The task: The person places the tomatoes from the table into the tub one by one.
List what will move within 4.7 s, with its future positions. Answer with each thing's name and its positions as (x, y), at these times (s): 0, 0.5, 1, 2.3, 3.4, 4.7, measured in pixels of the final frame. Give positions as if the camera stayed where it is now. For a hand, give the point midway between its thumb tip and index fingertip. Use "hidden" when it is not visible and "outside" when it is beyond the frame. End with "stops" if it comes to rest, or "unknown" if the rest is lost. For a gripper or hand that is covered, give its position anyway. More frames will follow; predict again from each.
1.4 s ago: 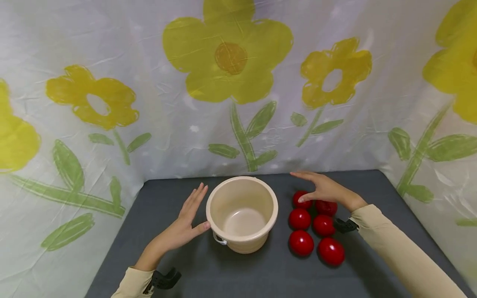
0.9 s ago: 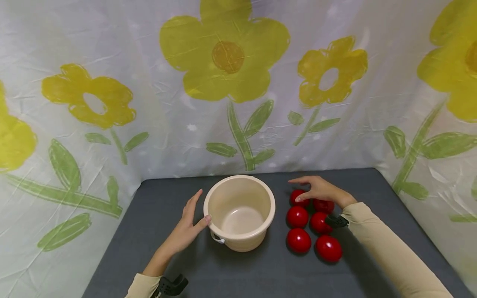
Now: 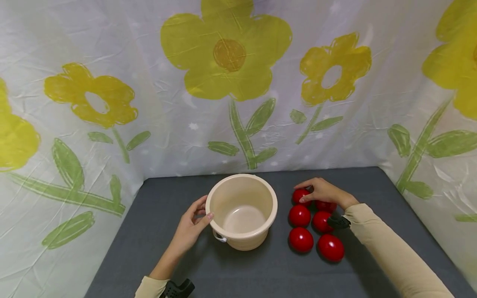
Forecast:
red tomato: (300, 196) (299, 187) (290, 174) (241, 179) (228, 205) (229, 213)
right hand: (292, 194) (288, 184) (280, 172) (232, 176) (218, 201) (219, 208)

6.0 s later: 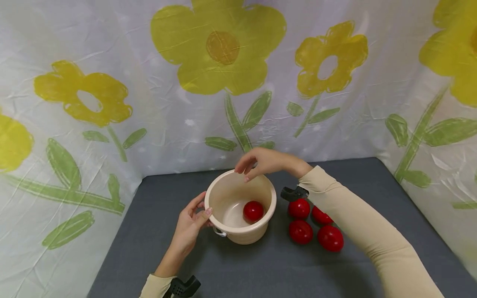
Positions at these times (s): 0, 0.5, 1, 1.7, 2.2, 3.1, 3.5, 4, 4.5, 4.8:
red tomato: hidden (324, 195) (324, 195) (324, 195) (323, 194) (316, 179) (302, 166) (278, 162) (256, 166) (242, 175)
right hand: (237, 176) (272, 168) (295, 176) (313, 187) (315, 192) (307, 175) (292, 162) (269, 158) (246, 161) (233, 170)

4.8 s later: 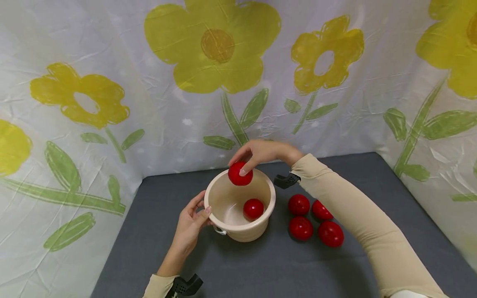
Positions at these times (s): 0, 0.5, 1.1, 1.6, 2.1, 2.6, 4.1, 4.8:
red tomato: (240, 173) (231, 190) (230, 200) (230, 204) (231, 211) (239, 218) stops
right hand: (231, 169) (221, 185) (219, 198) (220, 203) (220, 202) (219, 202) (281, 181) (290, 202)

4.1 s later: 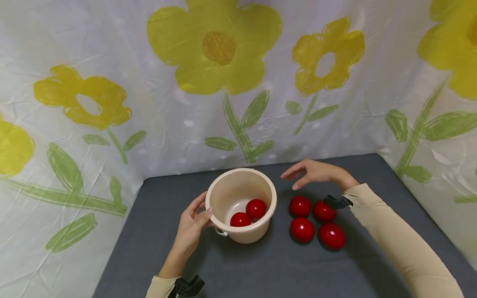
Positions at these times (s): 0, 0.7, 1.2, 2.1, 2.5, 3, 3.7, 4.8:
red tomato: (300, 207) (299, 206) (299, 199) (274, 164) (252, 167) (235, 182) (230, 196) (234, 210)
right hand: (282, 182) (291, 203) (290, 197) (265, 161) (244, 163) (226, 180) (221, 195) (224, 199)

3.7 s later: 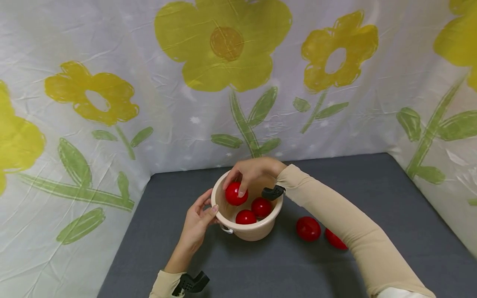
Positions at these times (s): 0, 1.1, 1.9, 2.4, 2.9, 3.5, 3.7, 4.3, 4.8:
red tomato: (236, 194) (241, 207) stops
red tomato: (331, 211) (331, 211) (331, 211) (331, 211) (331, 211) (331, 208) (328, 197) (290, 166) (259, 166)
right hand: (227, 193) (229, 196) (261, 160) (300, 172) (315, 196) (320, 202) (317, 193) (279, 162) (250, 161)

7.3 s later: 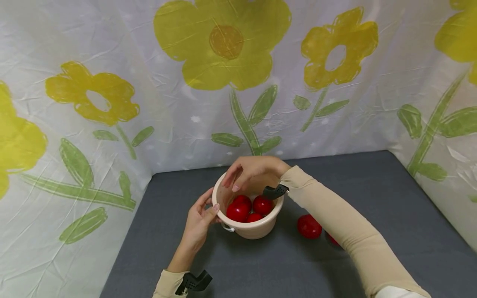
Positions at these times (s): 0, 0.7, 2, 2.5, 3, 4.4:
red tomato: (309, 227) (309, 227) (309, 228) (310, 201) (290, 177) (244, 188)
right hand: (225, 189) (278, 178) (299, 225) (298, 196) (279, 174) (233, 185)

